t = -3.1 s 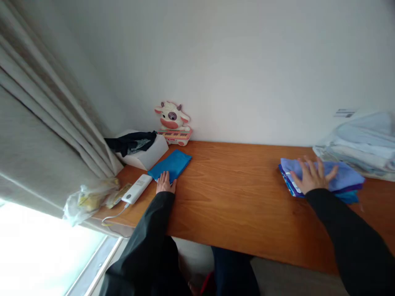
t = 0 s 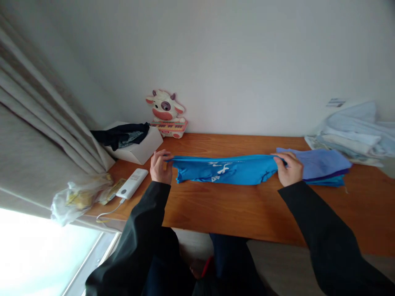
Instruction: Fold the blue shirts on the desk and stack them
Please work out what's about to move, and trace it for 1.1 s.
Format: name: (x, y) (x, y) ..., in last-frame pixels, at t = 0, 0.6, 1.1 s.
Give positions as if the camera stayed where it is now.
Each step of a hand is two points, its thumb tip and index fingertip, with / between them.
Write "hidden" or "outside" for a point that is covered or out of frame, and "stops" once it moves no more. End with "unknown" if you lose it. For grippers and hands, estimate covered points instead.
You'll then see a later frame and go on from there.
blue T-shirt with white logos: (223, 170) (225, 204) (229, 192)
left hand: (173, 161)/(173, 160) (177, 208)/(178, 203) (187, 184)/(186, 184)
right hand: (274, 159)/(269, 157) (266, 193)/(262, 190) (255, 159)/(254, 160)

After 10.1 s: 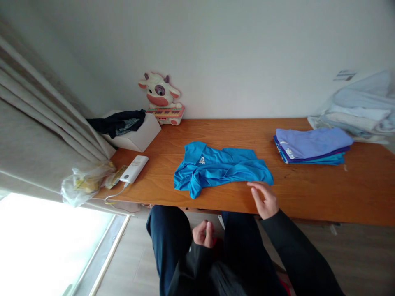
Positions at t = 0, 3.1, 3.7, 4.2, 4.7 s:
blue T-shirt with white logos: (220, 168) (223, 205) (222, 199) (223, 197) (220, 194)
left hand: (206, 217)/(211, 230) (175, 220)/(169, 210) (201, 210)/(195, 195) (197, 176)/(194, 175) unknown

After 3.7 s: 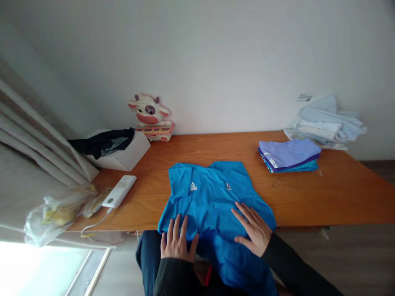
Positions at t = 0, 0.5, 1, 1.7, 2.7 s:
blue T-shirt with white logos: (216, 215) (218, 214) (215, 211) (217, 203) (217, 208)
left hand: (195, 231)/(188, 215) (189, 193)/(186, 192) unknown
right hand: (237, 234)/(232, 210) (237, 185)/(238, 187) (277, 192)/(275, 187) (226, 174)/(227, 162) (267, 174)/(268, 174)

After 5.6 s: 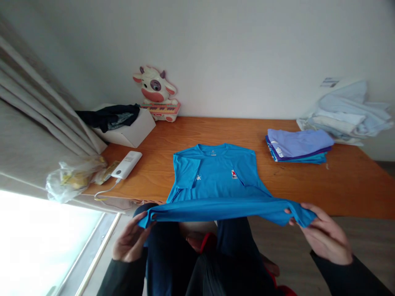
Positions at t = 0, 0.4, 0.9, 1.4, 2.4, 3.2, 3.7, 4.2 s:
blue T-shirt with white logos: (217, 187) (217, 190) (217, 183) (216, 178) (218, 178) (216, 185) (218, 183) (219, 183)
left hand: (150, 228)/(143, 216) (132, 223)/(131, 219) unknown

